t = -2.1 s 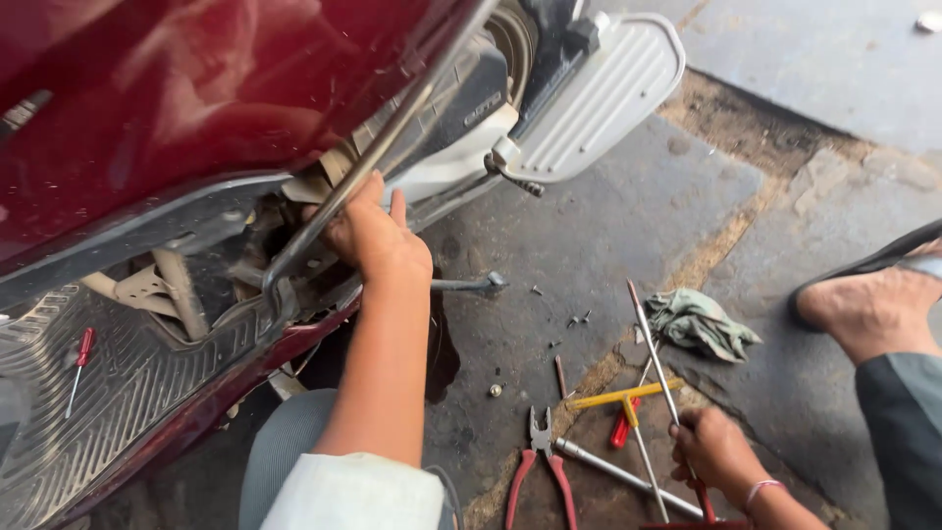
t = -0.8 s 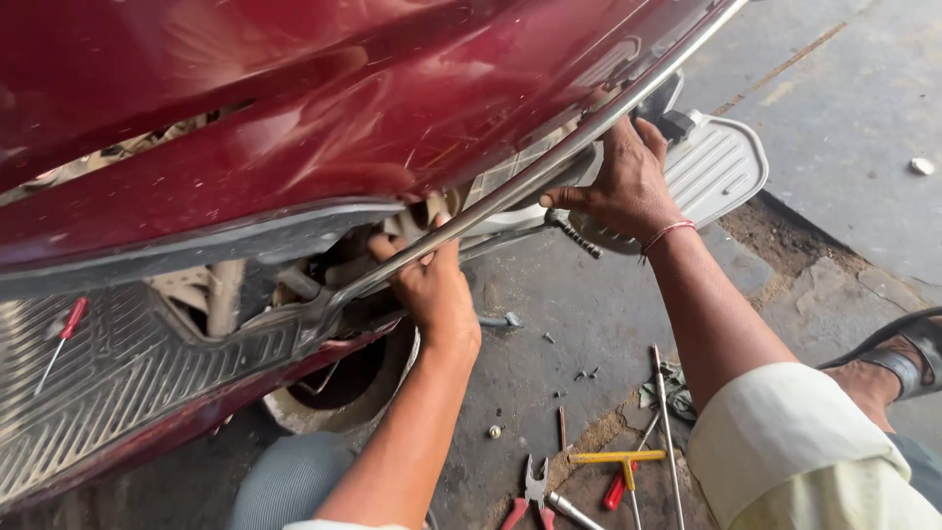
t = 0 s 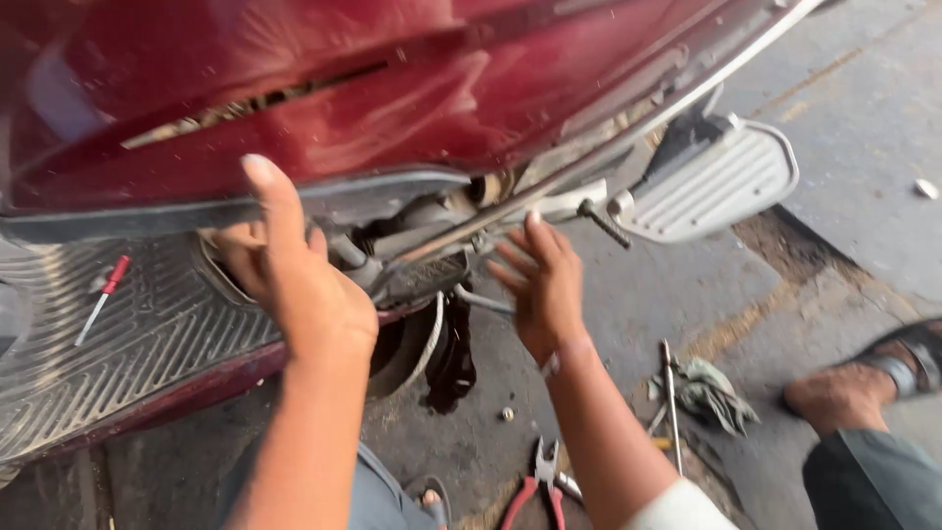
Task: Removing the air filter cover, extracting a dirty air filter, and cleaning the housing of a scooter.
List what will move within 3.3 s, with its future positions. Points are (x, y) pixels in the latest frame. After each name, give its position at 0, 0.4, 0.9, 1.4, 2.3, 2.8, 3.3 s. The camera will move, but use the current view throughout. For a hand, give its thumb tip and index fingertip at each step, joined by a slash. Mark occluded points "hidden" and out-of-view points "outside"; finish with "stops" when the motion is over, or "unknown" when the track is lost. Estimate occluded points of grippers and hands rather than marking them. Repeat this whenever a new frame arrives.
plastic air filter cover: (552, 169) (564, 178) (552, 189) (555, 199) (636, 392) (657, 379) (655, 316)
left hand: (254, 174)/(265, 223) (310, 162)/(285, 201) (287, 158)/(242, 205) (283, 158)/(239, 211) (288, 168)/(277, 156) unknown
right hand: (538, 218)/(529, 220) (596, 203)/(524, 195) (597, 212)/(543, 191) (559, 209)/(584, 190) (706, 426)/(649, 393) (714, 418)/(666, 378) (674, 328)/(657, 318)

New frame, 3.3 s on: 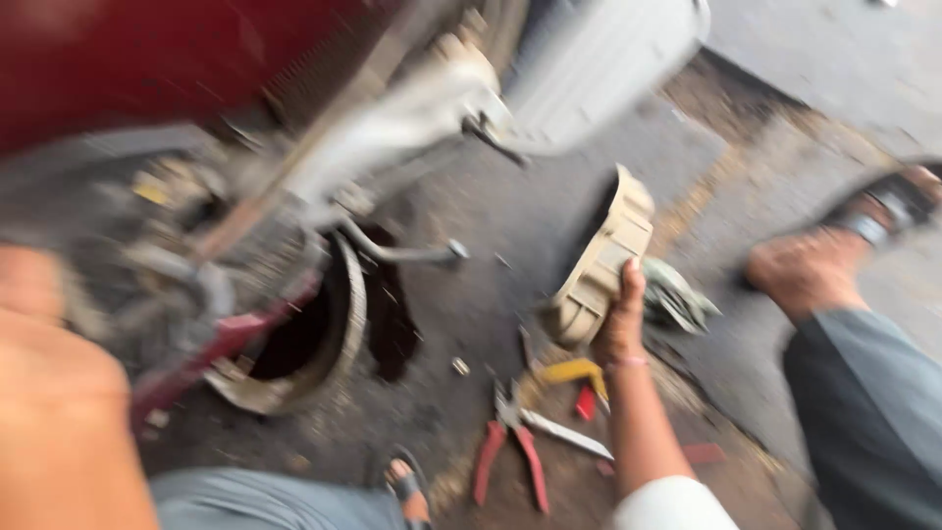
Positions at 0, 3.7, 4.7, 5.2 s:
plastic air filter cover: (603, 258) (581, 272) stops
dirty pleated air filter: (331, 81) (366, 117) (366, 154) (497, 326)
right hand: (631, 263)/(614, 251) (486, 10)/outside (478, 32)/(461, 25) (641, 274)/(629, 290)

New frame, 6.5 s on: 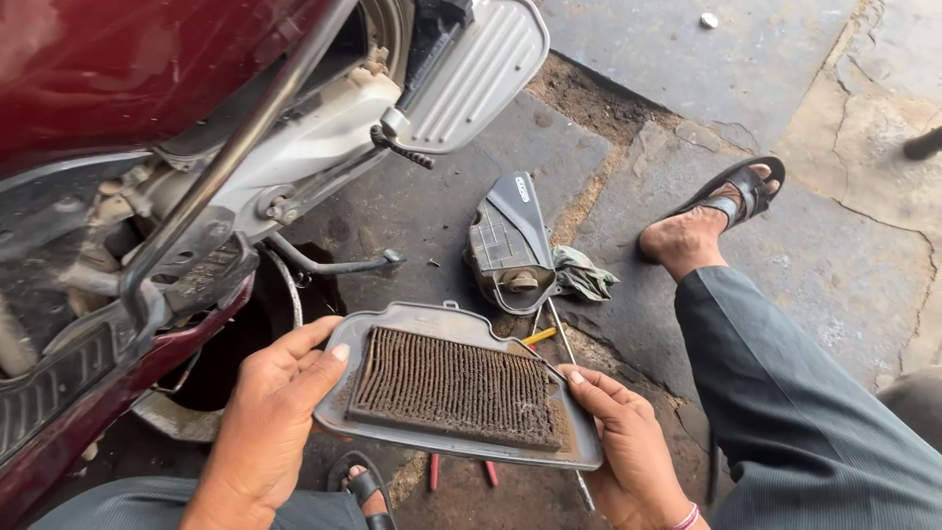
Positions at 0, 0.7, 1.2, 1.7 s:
dirty pleated air filter: (456, 389) (447, 367) (440, 357) (403, 415)
left hand: (341, 349)/(350, 321) (337, 352)/(348, 316) (326, 338)/(331, 322) (329, 342)/(329, 352)
right hand: (578, 379)/(559, 371) (578, 369)/(562, 358) (570, 376)/(558, 364) (553, 382)/(507, 405)

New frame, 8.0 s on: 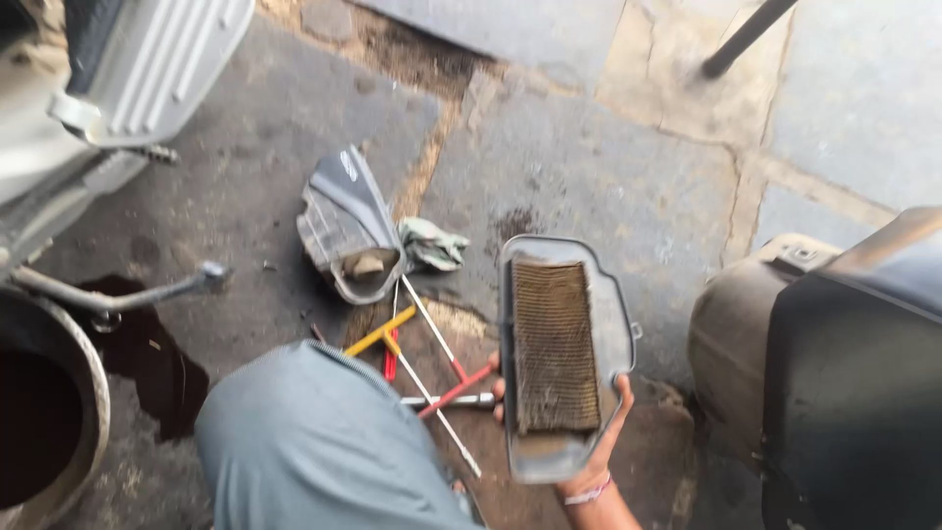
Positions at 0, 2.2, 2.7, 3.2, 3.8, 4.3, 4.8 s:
dirty pleated air filter: (559, 353) (478, 403) (478, 403) (478, 403) (478, 403) (478, 403) hidden
green cloth rag: (433, 244) (433, 244) (433, 244) (453, 220) (513, 224) (625, 60) outside
right hand: (630, 373)/(525, 338) (583, 344)/(600, 337) (495, 291)/(507, 280) (454, 218)/(459, 221) (546, 213)/(538, 195) outside unknown

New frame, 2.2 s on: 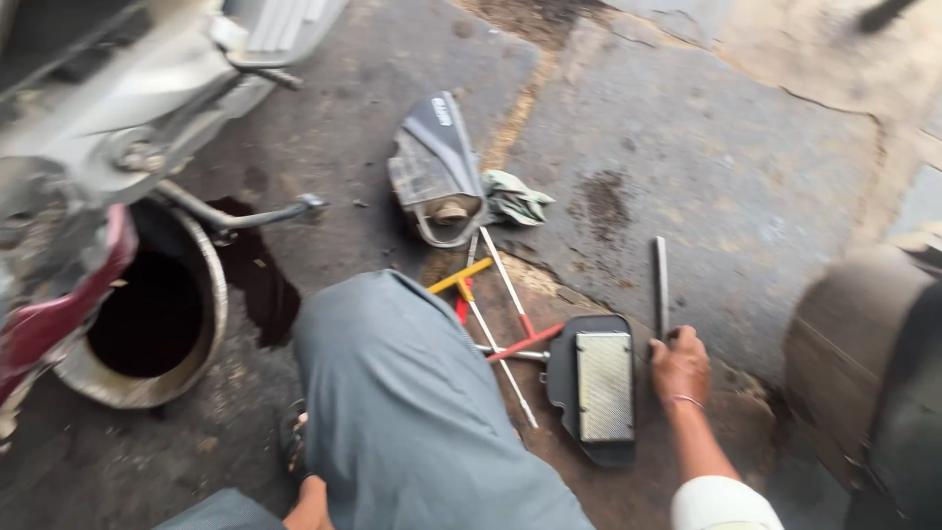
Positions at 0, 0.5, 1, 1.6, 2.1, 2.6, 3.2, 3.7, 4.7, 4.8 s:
green cloth rag: (514, 199) (514, 199) (531, 186) (607, 202) (832, 10) hidden (113, 386) (168, 168) outside (162, 73)
right hand: (655, 339)/(676, 335) (568, 270)/(583, 260) (537, 187)/(542, 190) (662, 199)/(655, 176) outside unknown

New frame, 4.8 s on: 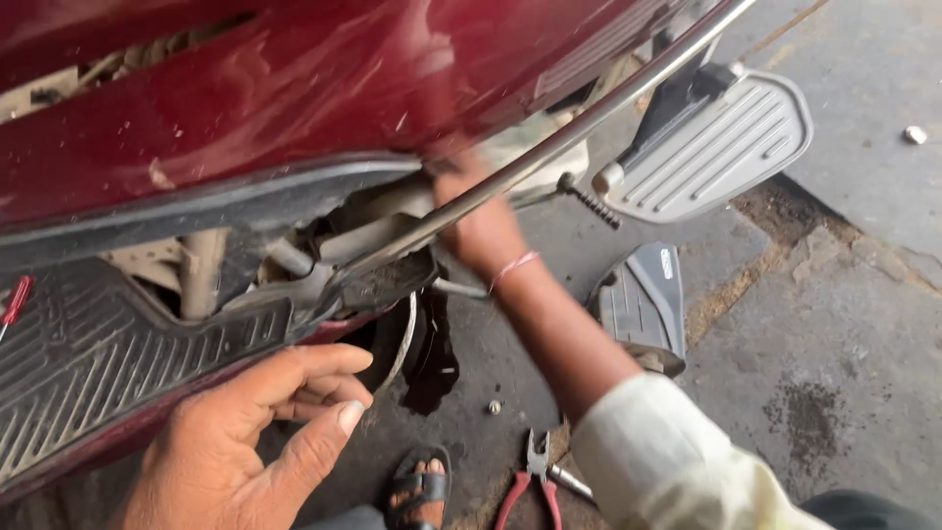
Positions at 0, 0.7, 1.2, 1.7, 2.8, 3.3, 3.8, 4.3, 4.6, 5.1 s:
green cloth rag: (515, 147) (484, 115) hidden hidden hidden (482, 138) (578, 72) (560, 68) (530, 134) hidden
left hand: (349, 409)/(355, 359) (331, 397)/(334, 350) (337, 399)/(339, 352) (347, 395)/(346, 345) (218, 371)/(251, 349) (342, 402)/(342, 354) (301, 383)/(300, 346) (314, 382)/(315, 338) (316, 387)/(316, 339) (315, 393)/(321, 339)
right hand: (451, 171)/(443, 140) (409, 165)/(401, 121) (459, 168)/(457, 132) (510, 118)/(518, 71) (642, 34)/(653, 16) (487, 147)/(493, 145) (591, 85)/(575, 86) (542, 117)/(562, 77) (463, 145)/(463, 104) (423, 148)/(423, 120)

